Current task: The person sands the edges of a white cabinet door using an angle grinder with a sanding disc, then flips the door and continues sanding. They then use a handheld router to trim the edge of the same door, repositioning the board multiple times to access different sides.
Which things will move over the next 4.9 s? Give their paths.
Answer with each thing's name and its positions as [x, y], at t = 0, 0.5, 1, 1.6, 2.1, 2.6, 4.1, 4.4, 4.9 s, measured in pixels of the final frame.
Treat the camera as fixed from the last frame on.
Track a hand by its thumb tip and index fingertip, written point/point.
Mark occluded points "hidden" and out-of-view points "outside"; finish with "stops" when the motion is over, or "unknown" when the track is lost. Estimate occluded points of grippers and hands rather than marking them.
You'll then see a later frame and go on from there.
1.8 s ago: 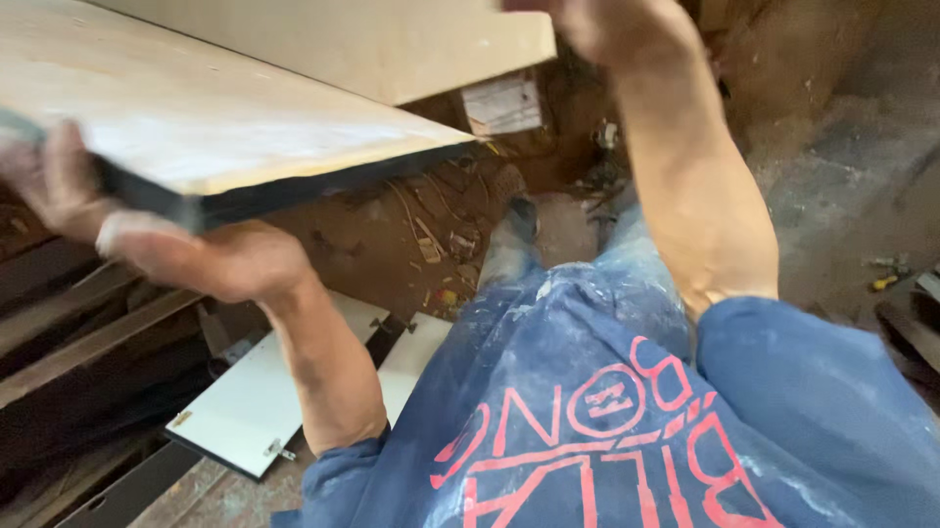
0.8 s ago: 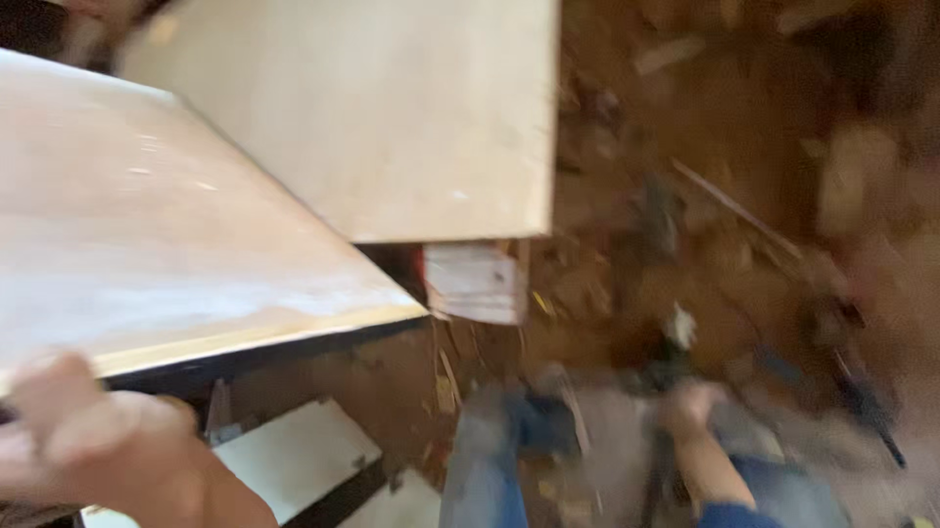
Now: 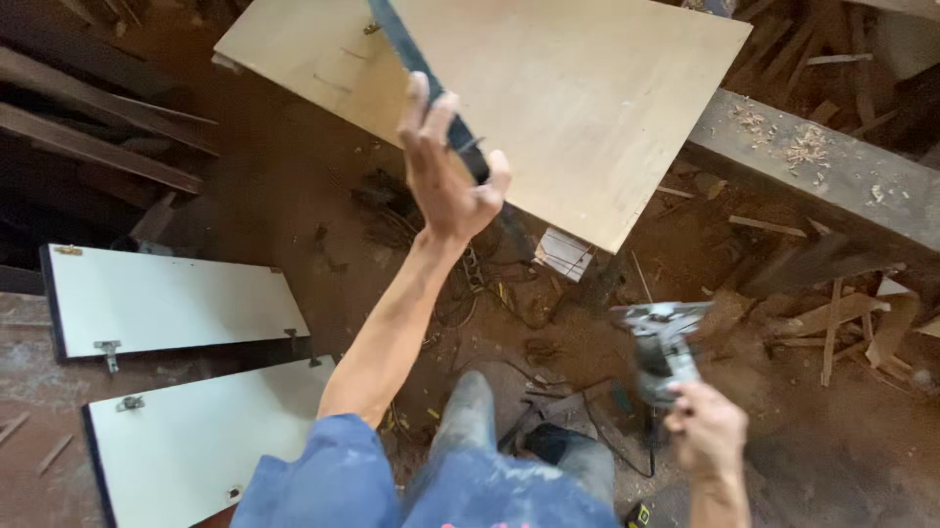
cabinet door with dark edge banding: [426, 95] [366, 35] outside outside outside outside [388, 59] [384, 68] [391, 72]
gray handheld trim router: [664, 356] [675, 120] [584, 145] [622, 184] [632, 177] [589, 121] [596, 36] [584, 47] [602, 28]
left hand: [491, 146]/[440, 94] [507, 152]/[454, 99] [490, 146]/[457, 104] [458, 118]/[446, 122] [465, 91]/[469, 75] [530, 38]/[515, 22] [405, 50]/[378, 30] [409, 51]/[381, 27] [423, 44]/[394, 18]
right hand: [691, 390]/[681, 388] [732, 118]/[707, 148] [597, 144]/[596, 155] [634, 216]/[641, 205] [611, 153]/[609, 166] [556, 153]/[578, 97] [408, 110]/[465, 35] [398, 132]/[440, 66] [419, 120]/[466, 24]

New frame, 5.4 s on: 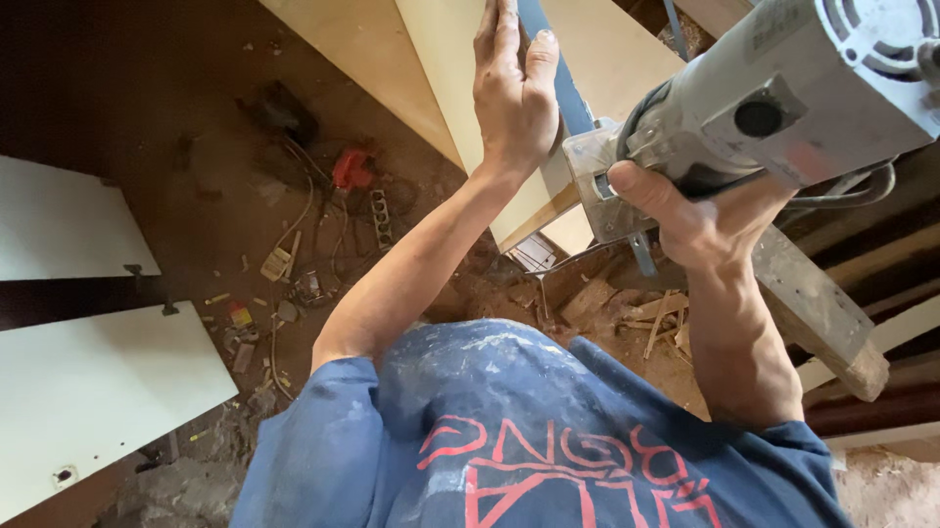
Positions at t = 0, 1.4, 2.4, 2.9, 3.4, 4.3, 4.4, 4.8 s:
cabinet door with dark edge banding: [477, 51] [471, 31] [478, 11] [469, 1] [472, 1] outside outside [530, 58]
gray handheld trim router: [756, 117] [731, 97] [737, 84] [709, 33] outside outside outside [726, 64]
left hand: [539, 34]/outside [522, 38]/outside [529, 38]/outside [518, 42]/outside [511, 46]/outside [528, 105]/[524, 52] [544, 129]/[518, 67] [500, 139]/[480, 78]
right hand: [626, 165]/[723, 89] [605, 152]/[717, 75] [612, 141]/[726, 59] [588, 107]/[659, 31] [576, 58]/outside outside outside [679, 88]/[726, 39]

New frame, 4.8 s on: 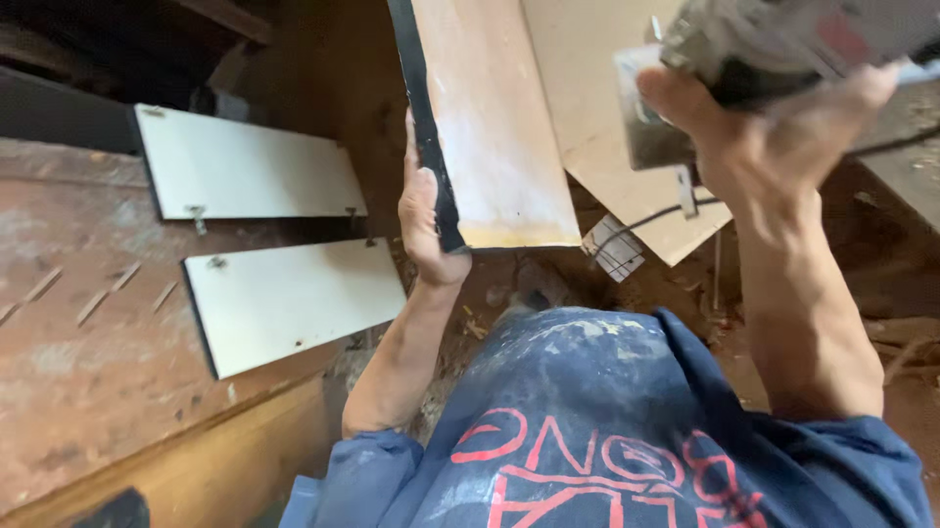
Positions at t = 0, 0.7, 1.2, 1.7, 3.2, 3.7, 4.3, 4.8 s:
cabinet door with dark edge banding: [470, 81] [465, 94] [436, 83] [419, 44] [414, 50] [400, 48] [408, 21] outside
gray handheld trim router: [756, 51] [723, 94] [653, 145] [531, 180] outside outside outside outside
left hand: [420, 178]/[420, 110] [402, 185]/[404, 115] [409, 168]/[405, 104] [463, 136]/[454, 72] [496, 144]/[492, 84] [492, 155]/[463, 78] [519, 161]/[478, 83] [525, 169]/[484, 90]
right hand: [669, 96]/[764, 7] [624, 154]/[689, 78] [532, 209]/[614, 124] [433, 245]/[535, 129] [448, 80]/outside [380, 14]/outside outside unknown

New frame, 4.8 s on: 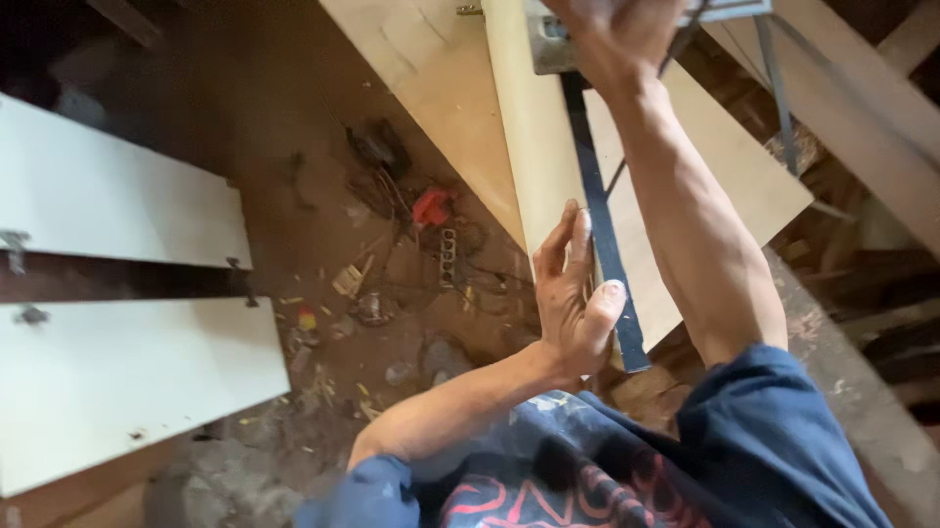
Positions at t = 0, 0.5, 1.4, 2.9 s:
cabinet door with dark edge banding: [543, 125] [581, 145] [511, 142] [447, 20]
gray handheld trim router: [706, 86] [781, 117] outside [516, 358]
left hand: [612, 289]/[580, 215] [578, 205]/[550, 158] [555, 104]/[513, 69] [462, 29]/outside

